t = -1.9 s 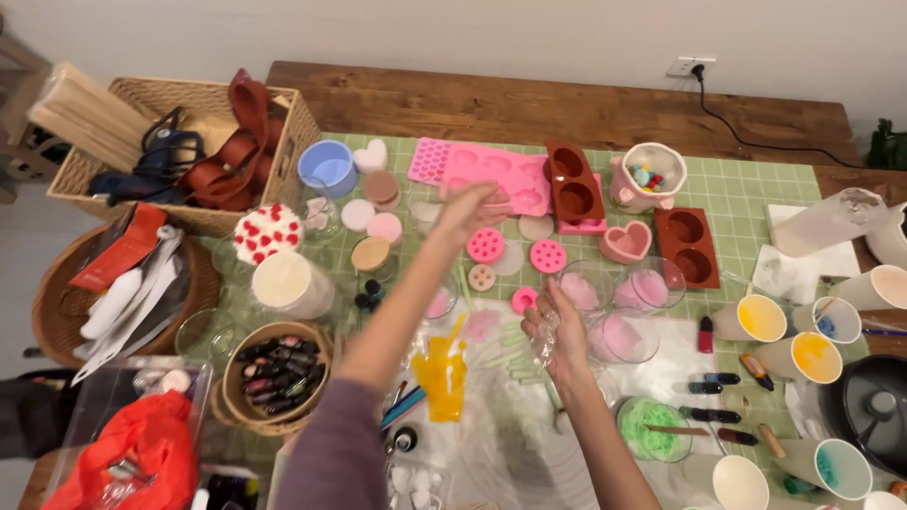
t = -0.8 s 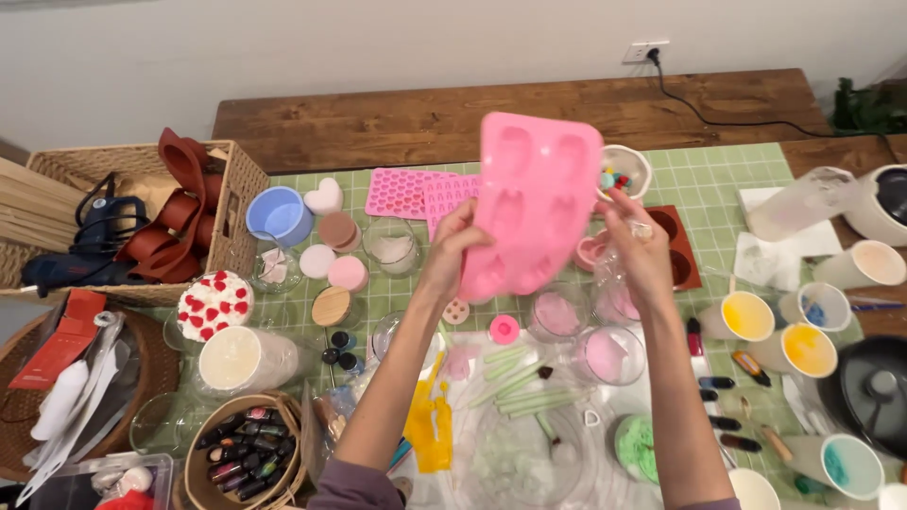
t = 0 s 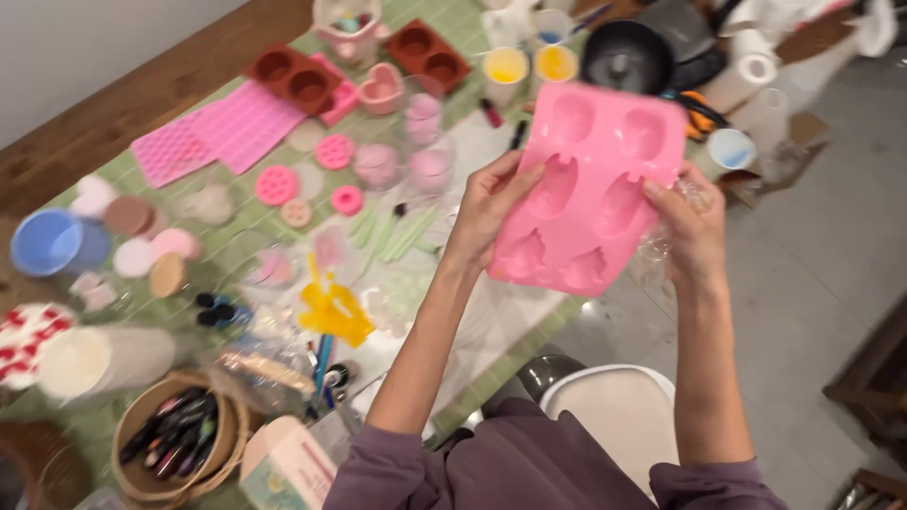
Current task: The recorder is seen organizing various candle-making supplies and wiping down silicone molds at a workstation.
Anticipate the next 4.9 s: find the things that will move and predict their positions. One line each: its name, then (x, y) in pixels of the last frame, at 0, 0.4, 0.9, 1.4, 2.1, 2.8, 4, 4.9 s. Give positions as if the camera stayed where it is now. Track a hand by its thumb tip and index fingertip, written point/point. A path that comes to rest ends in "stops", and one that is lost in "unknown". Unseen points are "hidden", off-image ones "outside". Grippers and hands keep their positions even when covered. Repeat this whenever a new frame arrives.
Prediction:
pink six-cavity silicone mold: (591, 187) (773, 203) (851, 144) (775, 24) (759, 4) outside (816, 19) (807, 88)
crumpled clear plastic wrap: (669, 234) (862, 236) outside hidden hidden hidden (869, 67) outside
translucent spray bottle: (765, 116) (765, 116) (765, 116) (766, 124) outside outside outside outside
thin toilet paper roll: hidden (778, 119) (778, 119) (778, 119) (778, 119) (778, 119) (815, 89) outside
left hand: (543, 177)/(557, 164) (751, 166)/(762, 154) (840, 104)/(842, 106) outside outside outside outside (815, 52)/(811, 62)
right hand: (653, 189)/(656, 165) (851, 188)/(837, 162) outside (863, 61)/(892, 46) outside outside (855, 71)/(834, 53) outside

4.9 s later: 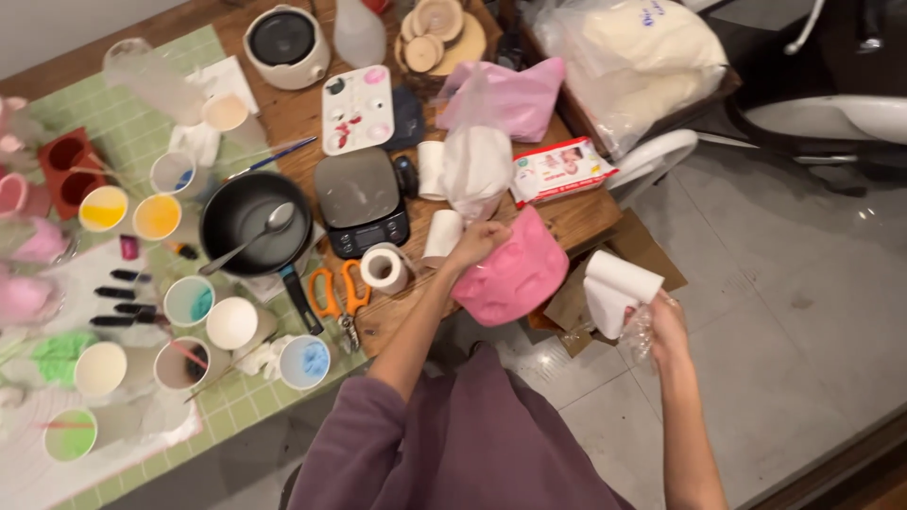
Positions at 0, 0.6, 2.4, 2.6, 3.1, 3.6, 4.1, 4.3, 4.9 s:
pink six-cavity silicone mold: (512, 269) (462, 271) (633, 283) (640, 262) (674, 273) (606, 210) (422, 190) (402, 177) (442, 150)
crumpled clear plastic wrap: (638, 331) (541, 255) hidden hidden hidden hidden hidden hidden hidden
thin toilet paper roll: (621, 283) (524, 223) hidden hidden (542, 183) stops
red and white baby wipes pack: (558, 170) (558, 170) (558, 170) (558, 170) (558, 170) (558, 170) (561, 154) (569, 153) (586, 140)
left hand: (509, 238)/(510, 244) (435, 250)/(439, 254) (616, 264)/(615, 272) (621, 243)/(621, 253) (653, 255)/(655, 260) (565, 192)/(571, 197) (364, 183)/(375, 187) (338, 166)/(350, 164) (377, 137)/(391, 136)
right hand: (643, 289)/(631, 287) (530, 218)/(535, 211) (635, 316)/(638, 312) (619, 302)/(629, 297) (645, 284)/(655, 270) (609, 184)/(612, 147) (572, 190)/(580, 159) (578, 192)/(592, 182) (584, 158)/(588, 154)

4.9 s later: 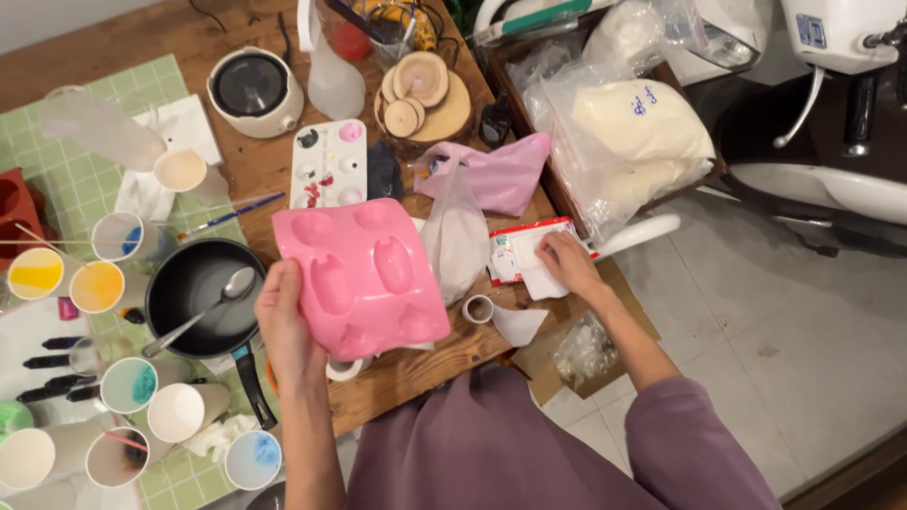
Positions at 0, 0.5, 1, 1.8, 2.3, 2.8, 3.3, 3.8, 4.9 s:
pink six-cavity silicone mold: (361, 278) (386, 253) (402, 250) (397, 272) (391, 294) (366, 347) (374, 328) (383, 361) (402, 275)
red and white baby wipes pack: (536, 249) (538, 247) (537, 247) (522, 267) stops
white wet wipe: hidden hidden hidden (547, 252) (515, 224) (308, 321) (426, 231) (374, 297) (383, 270)
left hand: (283, 263)/(301, 262) (315, 239)/(328, 236) (334, 229)/(349, 229) (326, 252)/(339, 248) (323, 264)/(335, 265) (288, 325)/(297, 288) (375, 325)/(379, 276) (384, 314)/(398, 299) (382, 282)/(390, 250)
right hand: (539, 252)/(544, 248) (545, 251)/(542, 244) (549, 248)/(551, 245) (554, 250)/(552, 246) (525, 175)/(524, 173) (307, 313)/(279, 281) (413, 187)/(417, 173) (384, 301)/(351, 278) (389, 267)/(384, 257)

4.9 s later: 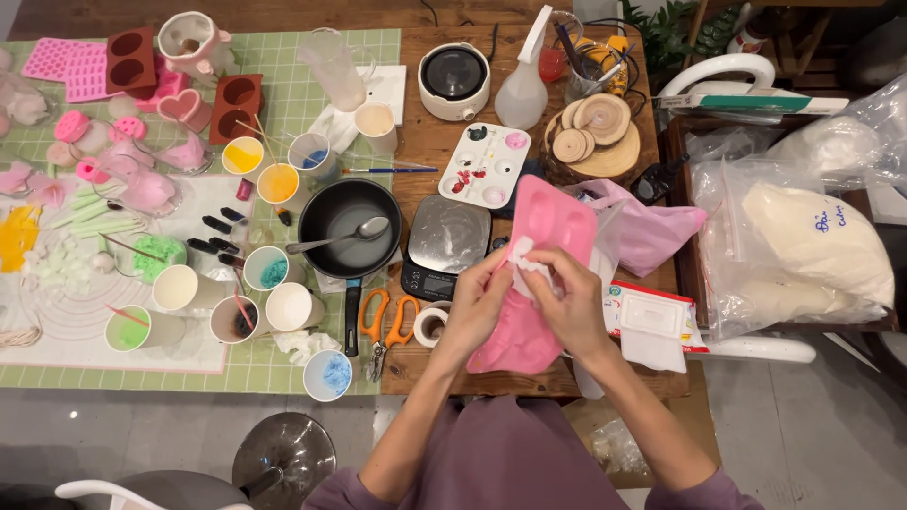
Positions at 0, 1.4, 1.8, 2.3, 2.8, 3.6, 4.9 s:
pink six-cavity silicone mold: (536, 276) (511, 283) (511, 279) (511, 282) (514, 284) (500, 273) (417, 214)
white wet wipe: (526, 265) (512, 239) (505, 250) (507, 253) (509, 260) (500, 271) (495, 316)
left hand: (517, 275)/(533, 250) (497, 273)/(501, 245) (492, 267)/(497, 238) (491, 269)/(497, 241) (491, 266)/(497, 239) (479, 258)/(487, 229) (410, 243)/(390, 217)
right hand: (533, 264)/(532, 254) (498, 240)/(501, 238) (505, 250)/(504, 241) (506, 249)/(505, 239) (511, 259)/(507, 245) (502, 270)/(495, 256) (501, 335)/(485, 284)

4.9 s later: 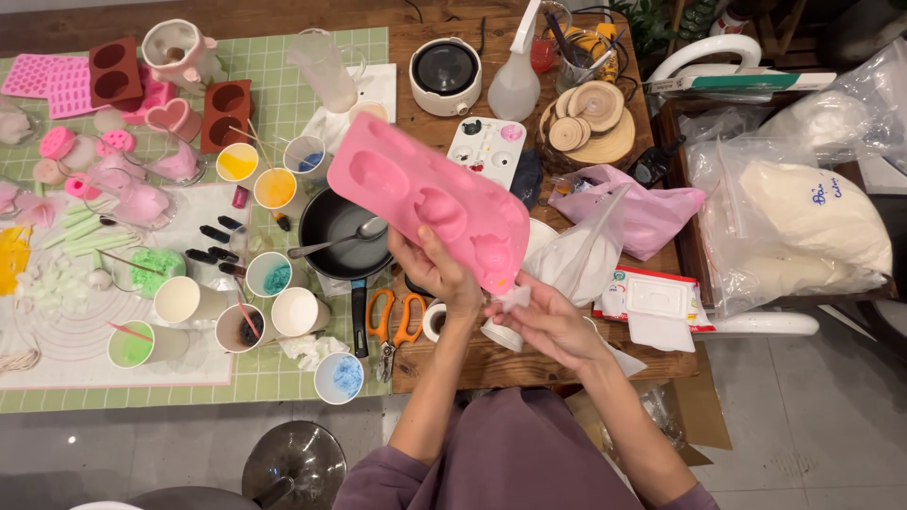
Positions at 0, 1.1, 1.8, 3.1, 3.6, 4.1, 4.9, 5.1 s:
pink six-cavity silicone mold: (429, 201) (470, 239) (482, 237) (455, 275) (439, 260) (443, 272) (439, 264) (437, 267)
white wet wipe: (512, 299) (562, 269) (551, 248) (529, 263) (527, 242) (532, 251) (519, 258) (518, 259)
left hand: (424, 230)/(402, 206) (504, 268)/(501, 246) (518, 259)/(512, 245) (494, 273)/(479, 267) (470, 262)/(457, 249) (486, 274)/(480, 268) (475, 268)/(465, 258) (479, 269)/(472, 258)
right hand: (519, 318)/(499, 268) (548, 265)/(546, 278) (536, 248)/(525, 251) (523, 261)/(511, 268) (546, 227)/(515, 228) (517, 245)/(508, 249) (531, 264)/(516, 235) (520, 279)/(509, 235)

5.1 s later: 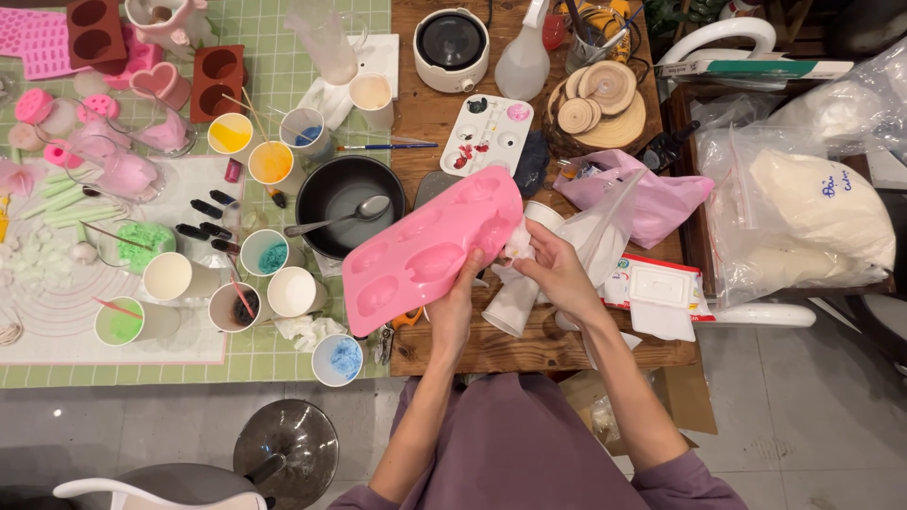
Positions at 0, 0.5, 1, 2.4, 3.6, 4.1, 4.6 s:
pink six-cavity silicone mold: (432, 249) (442, 247) (438, 249) (467, 221) (377, 255) (95, 204) outside
white wet wipe: (517, 245) (515, 260) (533, 249) (562, 246) hidden hidden outside
left hand: (476, 254)/(468, 242) (477, 258)/(473, 246) (481, 257)/(473, 247) (499, 238)/(496, 229) (209, 274)/(205, 281) outside outside
right hand: (518, 265)/(509, 219) (512, 251)/(501, 240) (532, 253)/(518, 237) (552, 249)/(541, 243) (378, 313)/(374, 303) (164, 197)/(176, 195) outside

